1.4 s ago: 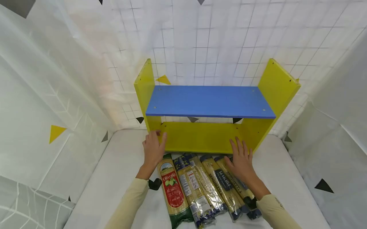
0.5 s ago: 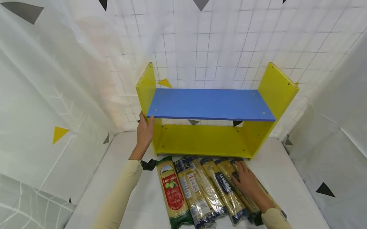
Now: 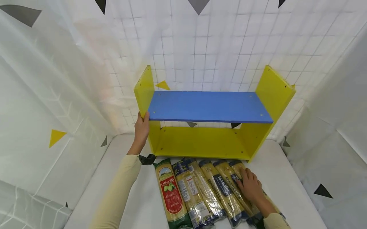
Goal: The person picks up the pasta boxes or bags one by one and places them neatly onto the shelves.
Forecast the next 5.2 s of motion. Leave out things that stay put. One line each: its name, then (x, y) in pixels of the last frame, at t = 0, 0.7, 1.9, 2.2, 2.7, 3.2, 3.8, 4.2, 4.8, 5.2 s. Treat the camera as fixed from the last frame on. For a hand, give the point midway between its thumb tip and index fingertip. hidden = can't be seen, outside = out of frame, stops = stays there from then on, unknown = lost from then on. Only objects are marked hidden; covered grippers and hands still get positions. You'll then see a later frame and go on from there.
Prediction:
spaghetti bag with dark blue label: (254, 190) (251, 187) (250, 175) (249, 175) (250, 175) (246, 165) (241, 155) (241, 156) (239, 148) (238, 145)
right hand: (243, 175) (249, 177) (252, 165) (250, 167) (258, 183) (254, 173) (247, 161) (244, 175) (244, 165) (242, 163)

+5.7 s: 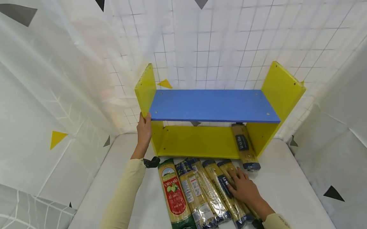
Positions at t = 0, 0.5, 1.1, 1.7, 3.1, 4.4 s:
spaghetti bag with dark blue label: (242, 190) (242, 190) (244, 188) (246, 187) (237, 171) (236, 172)
right hand: (232, 178) (234, 177) (246, 187) (247, 186) (239, 172) (247, 186)

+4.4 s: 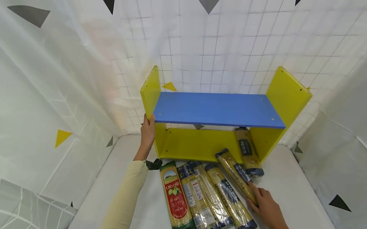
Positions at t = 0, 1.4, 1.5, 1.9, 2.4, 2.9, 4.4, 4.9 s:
spaghetti bag with dark blue label: (239, 176) (231, 167) (232, 166) (232, 156) (233, 153) stops
right hand: (250, 192) (236, 188) (235, 186) (234, 174) (237, 170) (237, 167) (229, 188) (237, 193)

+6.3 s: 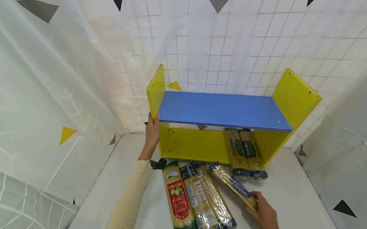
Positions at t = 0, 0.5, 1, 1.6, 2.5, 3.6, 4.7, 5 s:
spaghetti bag with dark blue label: (236, 188) (232, 172) (227, 172) (226, 178) (224, 172) (224, 165) (222, 152) (222, 149)
right hand: (251, 200) (246, 186) (239, 184) (233, 189) (231, 187) (225, 182) (226, 168) (226, 165)

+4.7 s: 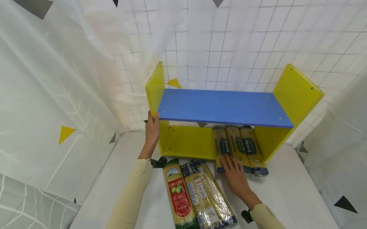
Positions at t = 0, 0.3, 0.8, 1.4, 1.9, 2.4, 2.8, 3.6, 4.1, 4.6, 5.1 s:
clear spaghetti bag with blue ends: (216, 193) (216, 193) (215, 192) (214, 192) (214, 191) (216, 191) (216, 189) (216, 187) (218, 188) (213, 177) (209, 172)
right hand: (227, 166) (227, 163) (208, 179) (209, 182) (209, 183) (213, 185) (215, 188) (218, 187) (222, 189) (217, 178) (212, 174)

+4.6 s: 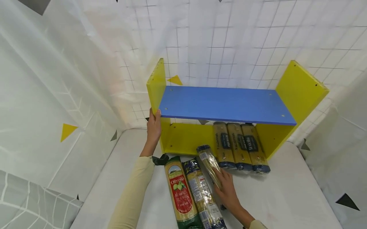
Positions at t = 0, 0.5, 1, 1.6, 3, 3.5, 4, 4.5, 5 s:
clear spaghetti bag with blue ends: (214, 174) (211, 170) (211, 170) (212, 171) (210, 160) (208, 156) (209, 145) stops
right hand: (218, 175) (214, 172) (217, 176) (220, 183) (213, 178) (209, 178) (210, 164) (211, 161) (202, 183)

